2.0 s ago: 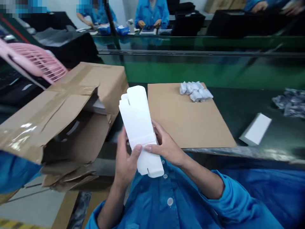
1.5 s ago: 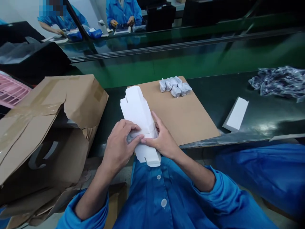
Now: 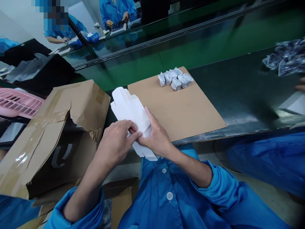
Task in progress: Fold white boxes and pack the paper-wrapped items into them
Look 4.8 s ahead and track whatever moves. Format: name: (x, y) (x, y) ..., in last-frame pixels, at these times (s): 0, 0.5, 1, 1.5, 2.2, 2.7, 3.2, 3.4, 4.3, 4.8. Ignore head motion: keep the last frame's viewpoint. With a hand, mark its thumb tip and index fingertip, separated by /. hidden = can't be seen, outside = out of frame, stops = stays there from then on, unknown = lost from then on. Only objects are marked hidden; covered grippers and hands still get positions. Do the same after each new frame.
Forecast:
stack of flat white box blanks: (134, 121) (155, 119) (154, 121) (154, 115) (150, 109) (153, 106) (162, 105) (164, 99) (118, 99) (118, 120)
white paper band: (144, 130) (126, 123) (162, 103) stops
left hand: (140, 131)/(136, 133) (113, 117)/(108, 118) (124, 94)/(134, 93) (134, 93)/(136, 88) (138, 94)/(140, 90) (138, 90)/(142, 87) (137, 94)/(136, 87) (135, 88)/(128, 77) (127, 104)/(123, 96) (114, 110)/(117, 107)
right hand: (136, 137)/(146, 107) (161, 120)/(151, 113) (162, 129)/(155, 117) (158, 113)/(158, 111) (148, 106)/(150, 104) (148, 93)/(150, 94) (162, 88)/(162, 87) (164, 81)/(165, 78) (141, 121)/(129, 107) (121, 121)/(123, 106)

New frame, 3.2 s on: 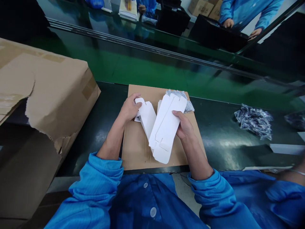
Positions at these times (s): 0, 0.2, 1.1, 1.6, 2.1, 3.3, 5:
stack of flat white box blanks: (167, 127) (175, 126) (136, 119) (114, 135) (87, 137) stops
stack of flat white box blanks: (147, 120) (157, 126) (157, 126) (157, 126) (157, 126) (112, 134) (77, 129)
left hand: (140, 103)/(141, 94) (151, 103)/(144, 85) (152, 136)/(139, 113) (115, 124)/(114, 114) (116, 148)/(104, 130) (115, 152)/(107, 132) outside/(92, 220)
right hand: (173, 111)/(170, 107) (183, 109)/(179, 102) (151, 151)/(143, 131) (118, 138)/(124, 117) (118, 115)/(123, 103) (122, 156)/(127, 129) unknown

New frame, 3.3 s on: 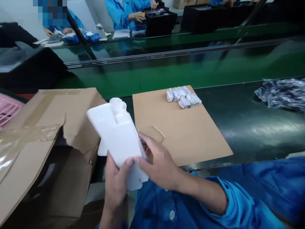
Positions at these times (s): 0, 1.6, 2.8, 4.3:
stack of flat white box blanks: (122, 141) (91, 148) stops
left hand: (128, 157)/(120, 141) outside/(124, 224) outside unknown

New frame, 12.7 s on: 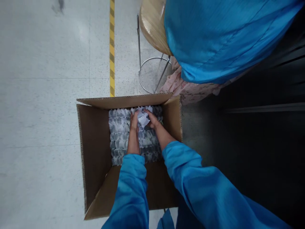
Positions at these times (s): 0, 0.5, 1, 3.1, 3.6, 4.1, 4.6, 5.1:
bunch of paper-wrapped items: (142, 118) outside hidden hidden hidden hidden hidden hidden
left hand: (138, 109)/(137, 109) outside unknown
right hand: (145, 107)/(144, 107) outside/(134, 227) unknown

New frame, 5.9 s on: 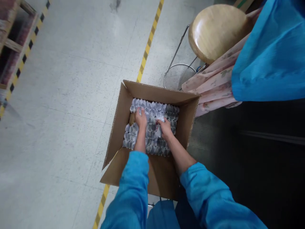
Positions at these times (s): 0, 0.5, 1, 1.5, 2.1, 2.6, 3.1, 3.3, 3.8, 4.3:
bunch of paper-wrapped items: (160, 125) (164, 136) (165, 139) (163, 139) (164, 137) (160, 144) (161, 152) (161, 150) (165, 151) (164, 153)
left hand: (145, 111)/(141, 110) (140, 104)/(136, 102) (139, 107)/(136, 103) (139, 106)/(135, 104) (137, 119)/(134, 117) (174, 156)/(171, 146) (173, 173)/(157, 148) (135, 130)/(128, 124) (136, 127)/(134, 124) (135, 130)/(133, 127)
right hand: (155, 118)/(155, 118) (161, 136)/(161, 136) (161, 139)/(161, 138) (159, 139)/(159, 138) (160, 137)/(161, 137) (163, 131)/(155, 138) (169, 137)/(150, 137) (171, 134)/(150, 132) (174, 133)/(153, 135) (173, 134)/(153, 135)

